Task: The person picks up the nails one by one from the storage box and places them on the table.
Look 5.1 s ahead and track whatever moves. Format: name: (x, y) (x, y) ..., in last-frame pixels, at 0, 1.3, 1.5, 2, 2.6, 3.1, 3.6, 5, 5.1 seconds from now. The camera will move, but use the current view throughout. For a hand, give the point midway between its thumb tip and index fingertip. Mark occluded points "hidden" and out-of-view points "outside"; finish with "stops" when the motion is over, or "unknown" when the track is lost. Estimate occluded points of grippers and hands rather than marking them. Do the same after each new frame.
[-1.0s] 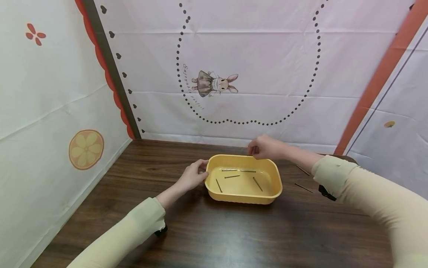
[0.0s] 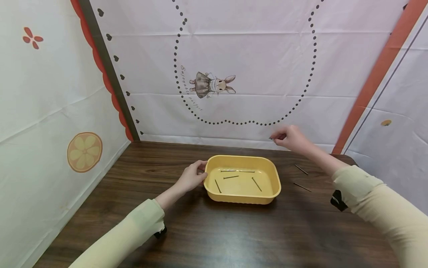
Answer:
dark metal nail: (273, 139) (292, 162) (293, 166) (291, 171) stops
right hand: (271, 140) (290, 162) (290, 166) (290, 169) (289, 170) (289, 170) (291, 169) (278, 142) (276, 141)

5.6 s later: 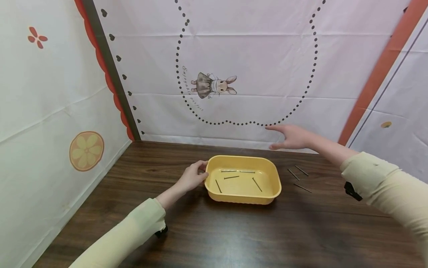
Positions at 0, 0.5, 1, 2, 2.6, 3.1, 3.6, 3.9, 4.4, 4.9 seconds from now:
dark metal nail: (231, 177) (231, 177) (231, 177) (231, 177) (231, 177) (228, 176) (229, 176) (228, 175) (228, 173) (231, 168)
right hand: (265, 137) (252, 143) (239, 151) (228, 170) (224, 178) (223, 179) (224, 178) (225, 177) (226, 175) (228, 169)

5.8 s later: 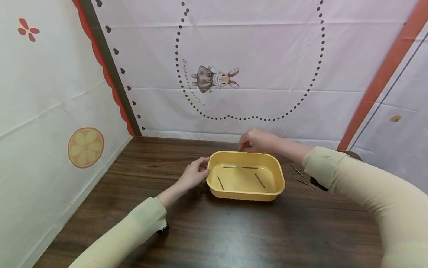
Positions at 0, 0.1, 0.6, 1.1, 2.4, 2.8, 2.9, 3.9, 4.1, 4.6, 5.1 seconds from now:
dark metal nail: (241, 150) (243, 148) (256, 139) (274, 135) (310, 151) (315, 157) (316, 159) (321, 167) stops
right hand: (240, 151) (242, 149) (253, 141) (272, 136) (308, 153) (313, 159) (315, 160) (320, 168) stops

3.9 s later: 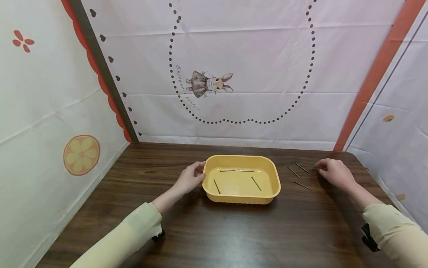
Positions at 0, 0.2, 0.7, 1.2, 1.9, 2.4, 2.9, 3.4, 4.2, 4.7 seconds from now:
left hand: (204, 169) (203, 169) (203, 169) (203, 169) (204, 169) (204, 168) (202, 162) (207, 156) (224, 162) (228, 169)
right hand: (316, 169) (317, 171) (316, 172) (317, 172) (315, 163) (299, 155) (283, 152) (275, 156) (273, 167) (273, 168)

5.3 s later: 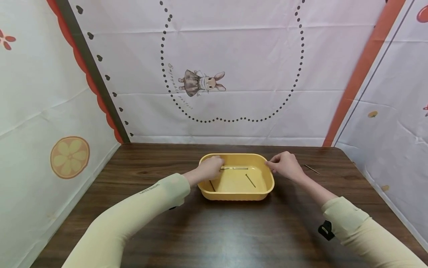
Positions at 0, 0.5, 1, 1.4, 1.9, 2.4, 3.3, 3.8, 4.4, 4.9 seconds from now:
dark metal nail: (225, 168) (226, 168) (227, 176) (227, 178) (227, 181) (228, 182) (201, 155) (190, 162) (178, 170) (178, 169)
left hand: (219, 169) (218, 173) (219, 174) (217, 176) (219, 180) (219, 180) (197, 156) (175, 158) (172, 170) (173, 171)

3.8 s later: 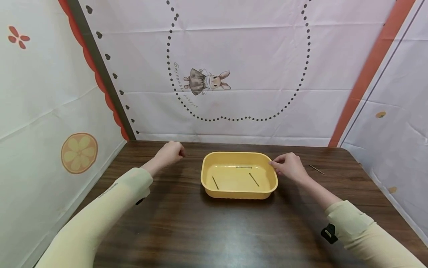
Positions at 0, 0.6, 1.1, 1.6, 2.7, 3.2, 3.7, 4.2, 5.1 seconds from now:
dark metal nail: (194, 160) (182, 167) stops
left hand: (180, 156) (177, 168) (177, 168) (178, 168) (204, 149) (227, 156) (256, 171) (257, 182) (255, 185)

